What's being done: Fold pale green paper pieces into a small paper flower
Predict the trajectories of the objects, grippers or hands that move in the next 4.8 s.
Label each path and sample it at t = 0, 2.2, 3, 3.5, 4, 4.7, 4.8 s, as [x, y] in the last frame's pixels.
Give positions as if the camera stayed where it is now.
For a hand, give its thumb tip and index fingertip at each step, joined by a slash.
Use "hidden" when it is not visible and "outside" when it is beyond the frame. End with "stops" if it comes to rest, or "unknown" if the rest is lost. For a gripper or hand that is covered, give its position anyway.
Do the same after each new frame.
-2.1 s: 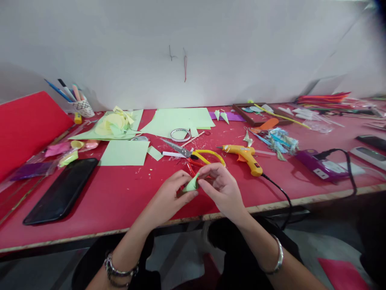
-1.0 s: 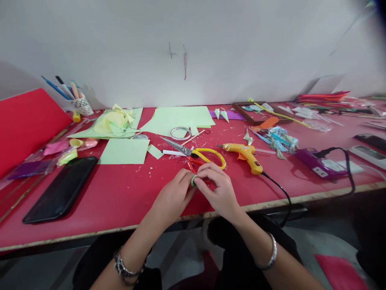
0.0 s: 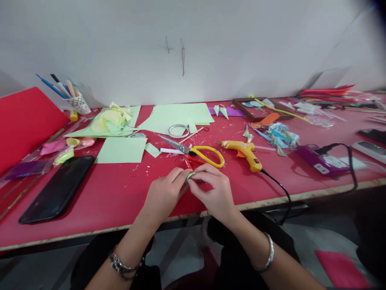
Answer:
pale green rolled paper cone: [190, 176] [186, 173] [182, 171] [179, 173] [175, 174] [170, 165] [171, 166]
left hand: [187, 181]/[189, 172] [189, 180]/[189, 172] [185, 180]/[188, 170] [183, 179]/[186, 170] [178, 178]/[182, 171] [168, 170]/[173, 160] [171, 173]/[176, 160]

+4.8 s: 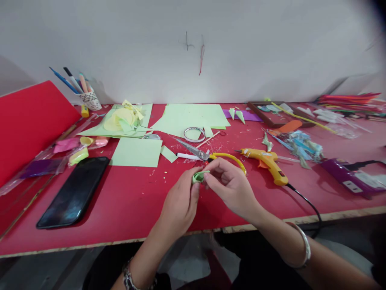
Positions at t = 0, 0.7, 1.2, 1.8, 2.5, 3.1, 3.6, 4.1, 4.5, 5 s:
pale green rolled paper cone: [198, 177] [198, 194] [199, 191] [199, 190] [204, 185] [202, 194] [202, 195] [204, 190] stops
left hand: [198, 184]/[201, 170] [209, 193]/[201, 206] [206, 192]/[201, 195] [210, 193]/[207, 197] [201, 187]/[204, 196] [206, 203]/[207, 201] [206, 196]/[205, 200] [207, 198]/[206, 199] [207, 199]/[206, 199] [209, 199]/[208, 196]
right hand: [204, 176]/[205, 177] [208, 188]/[203, 190] [209, 188]/[207, 195] [209, 189]/[205, 187] [212, 185]/[207, 186] [210, 194]/[202, 199] [210, 195]/[206, 192] [208, 191]/[204, 187] [209, 192]/[204, 189] [211, 192]/[204, 189]

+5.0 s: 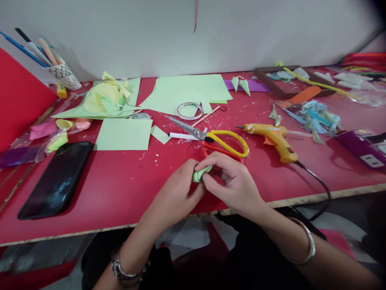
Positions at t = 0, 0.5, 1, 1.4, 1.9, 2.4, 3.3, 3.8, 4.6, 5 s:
pale green rolled paper cone: [201, 174] [204, 169] [205, 170] [206, 170] [206, 171] [206, 173] [197, 180] [200, 184] [199, 175] [188, 180]
left hand: [203, 182]/[203, 179] [205, 178]/[207, 169] [206, 178]/[204, 175] [206, 178]/[205, 170] [202, 177]/[199, 175] [204, 179]/[199, 174] [195, 182]/[195, 175] [194, 181]/[195, 184] [202, 185]/[203, 169] [191, 186]/[195, 176]
right hand: [206, 175]/[197, 172] [210, 169]/[205, 162] [208, 165]/[203, 163] [210, 166]/[202, 163] [212, 176]/[206, 171] [209, 174]/[208, 169] [203, 182]/[198, 185] [203, 184]/[204, 190] [206, 177]/[199, 180] [201, 180]/[195, 185]

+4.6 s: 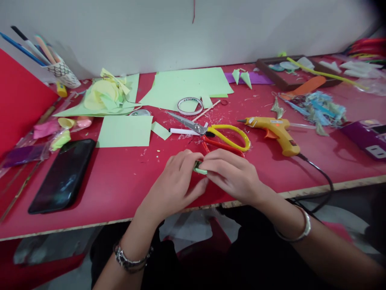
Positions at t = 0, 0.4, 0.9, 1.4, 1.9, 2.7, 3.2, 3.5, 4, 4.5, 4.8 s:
pale green rolled paper cone: [200, 168] [189, 174] [192, 173] [209, 174] [214, 171] [219, 172] [219, 173] [216, 174] [218, 175] [219, 174] [219, 172]
left hand: [203, 178]/[204, 163] [192, 180]/[196, 170] [197, 174]/[194, 174] [214, 182]/[211, 179] [219, 178]/[209, 176] [220, 178]/[206, 178] [216, 176]/[205, 176] [220, 180]/[211, 172] [223, 183]/[215, 175] [220, 179]/[211, 171] [221, 179]/[216, 173]
right hand: [207, 170]/[200, 174] [202, 174]/[196, 178] [200, 187]/[197, 171] [213, 173]/[208, 171] [222, 173]/[219, 175] [227, 170]/[224, 179] [225, 176]/[225, 180] [222, 178]/[225, 182] [224, 179]/[230, 177] [225, 175]/[222, 171] [226, 175]/[235, 171]

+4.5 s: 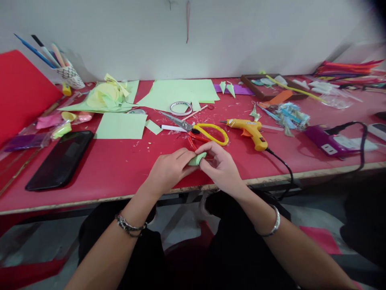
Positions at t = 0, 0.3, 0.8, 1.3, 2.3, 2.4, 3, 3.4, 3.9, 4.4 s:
left hand: [198, 165]/[192, 160] [198, 164]/[195, 160] [196, 158]/[191, 158] [198, 162]/[198, 157] [191, 160]/[195, 152] [190, 160]/[195, 153] [191, 160]/[195, 153] [191, 160]/[195, 154] [192, 161]/[195, 153] [198, 162]/[196, 154]
right hand: [201, 160]/[197, 155] [201, 159]/[206, 153] [201, 157]/[198, 160] [197, 161]/[201, 166] [196, 164]/[199, 159] stops

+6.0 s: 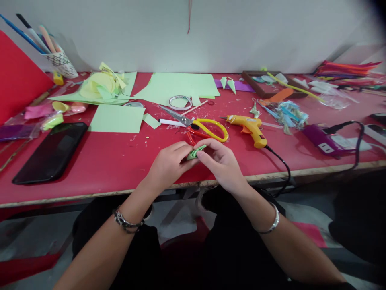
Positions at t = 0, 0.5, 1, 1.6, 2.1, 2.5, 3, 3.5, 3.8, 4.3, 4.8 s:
right hand: [196, 152]/[195, 150] [200, 151]/[196, 150] [202, 152]/[198, 151] [204, 155]/[201, 155] [201, 154]/[199, 153] [200, 155]/[200, 154] [202, 159]/[200, 156] [200, 151]/[198, 151] [203, 148]/[201, 146] [203, 150]/[200, 144] [203, 156]/[194, 152]

